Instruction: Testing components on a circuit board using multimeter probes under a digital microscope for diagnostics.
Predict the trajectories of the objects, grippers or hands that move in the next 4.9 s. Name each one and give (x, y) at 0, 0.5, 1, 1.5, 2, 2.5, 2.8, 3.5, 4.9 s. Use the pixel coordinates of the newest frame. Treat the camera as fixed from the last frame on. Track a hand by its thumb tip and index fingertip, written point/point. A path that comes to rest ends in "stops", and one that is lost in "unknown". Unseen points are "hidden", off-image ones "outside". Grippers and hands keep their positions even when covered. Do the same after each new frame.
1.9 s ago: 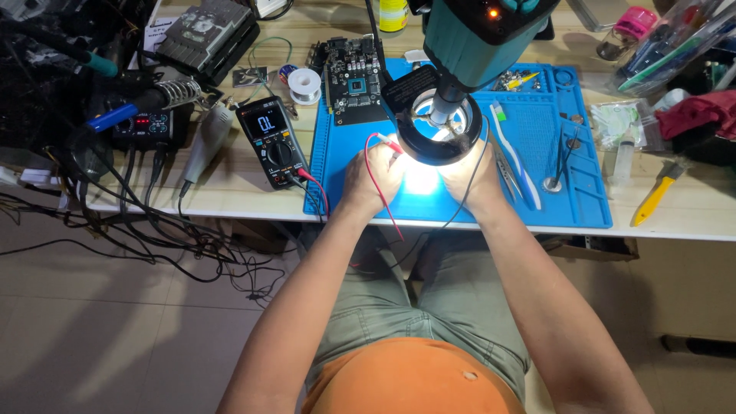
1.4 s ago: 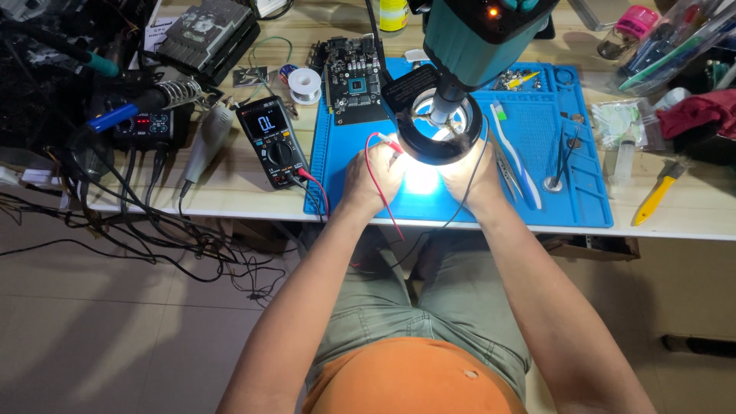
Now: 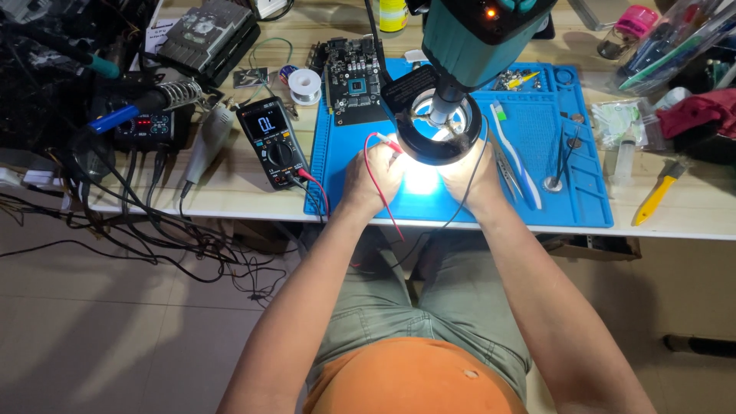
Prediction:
red multimeter probe: (392, 145) (392, 145) (392, 145) (392, 146) (392, 145) (389, 143) (390, 148) (393, 151) (392, 163)
black multimeter probe: hidden hidden hidden hidden hidden (484, 114) (485, 115) (486, 116) (498, 242)
right hand: (427, 138)/(432, 140) (430, 139)/(432, 139) (429, 138)/(431, 138) (426, 137)/(430, 136) (432, 143)/(437, 140) (439, 148)/(443, 145) (435, 147)/(440, 147) (429, 146)/(434, 142) (500, 224)/(488, 207)

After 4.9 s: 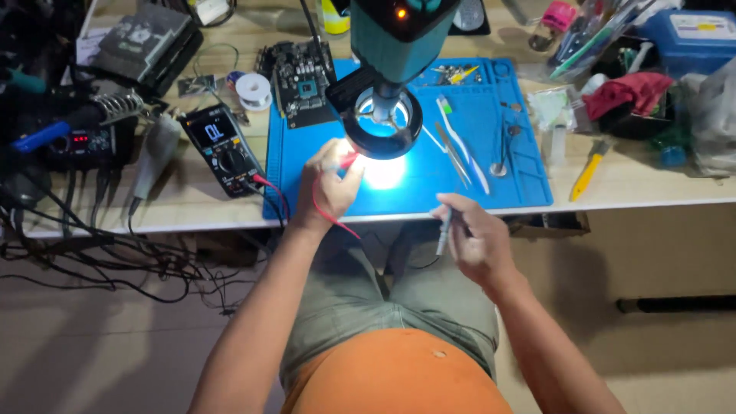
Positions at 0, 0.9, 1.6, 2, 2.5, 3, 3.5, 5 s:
red multimeter probe: (346, 162) (331, 182) (332, 191) (332, 188) (332, 188) hidden hidden hidden
black multimeter probe: (445, 228) hidden (521, 173) stops
black tweezers: (504, 145) (503, 133) (434, 184) (423, 209) (406, 245) (331, 165) (333, 163) (337, 162)
silver metal scalpel: (453, 155) (453, 155) (453, 155) (453, 155) (453, 155) (446, 140) (457, 142) (427, 138)
left hand: (360, 159)/(354, 161) (331, 176)/(339, 167) (345, 192)/(343, 175) (396, 236)/(401, 220) (404, 255)/(408, 238) (359, 175)/(347, 166) (355, 173)/(348, 160) (359, 170)/(355, 163)
right hand: (453, 212)/(440, 197) (509, 154)/(520, 156) (460, 199)/(459, 201) (422, 241)/(427, 245) (419, 235)/(422, 228) (456, 164)/(461, 156) (470, 149)/(459, 138) (403, 162)/(402, 154)

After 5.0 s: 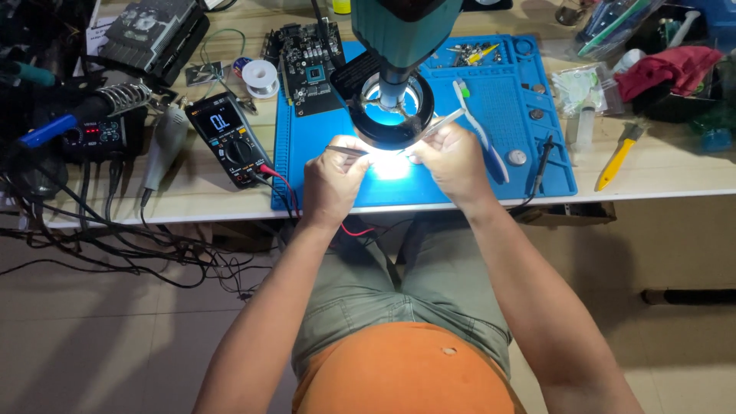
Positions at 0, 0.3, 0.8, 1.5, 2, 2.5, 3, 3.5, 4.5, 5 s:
black tweezers: (346, 151) (345, 150) (349, 144) (340, 138) (351, 134) stops
left hand: (368, 159)/(365, 152) (367, 159)/(364, 153) (367, 155)/(361, 150) (364, 151)/(363, 145) (362, 145)/(366, 141) stops
right hand: (416, 150)/(415, 141) (418, 150)/(417, 147) (416, 146)/(416, 146) (414, 148)/(411, 147) (417, 149)/(415, 151) (418, 146)/(413, 141) (412, 148)/(407, 130) stops

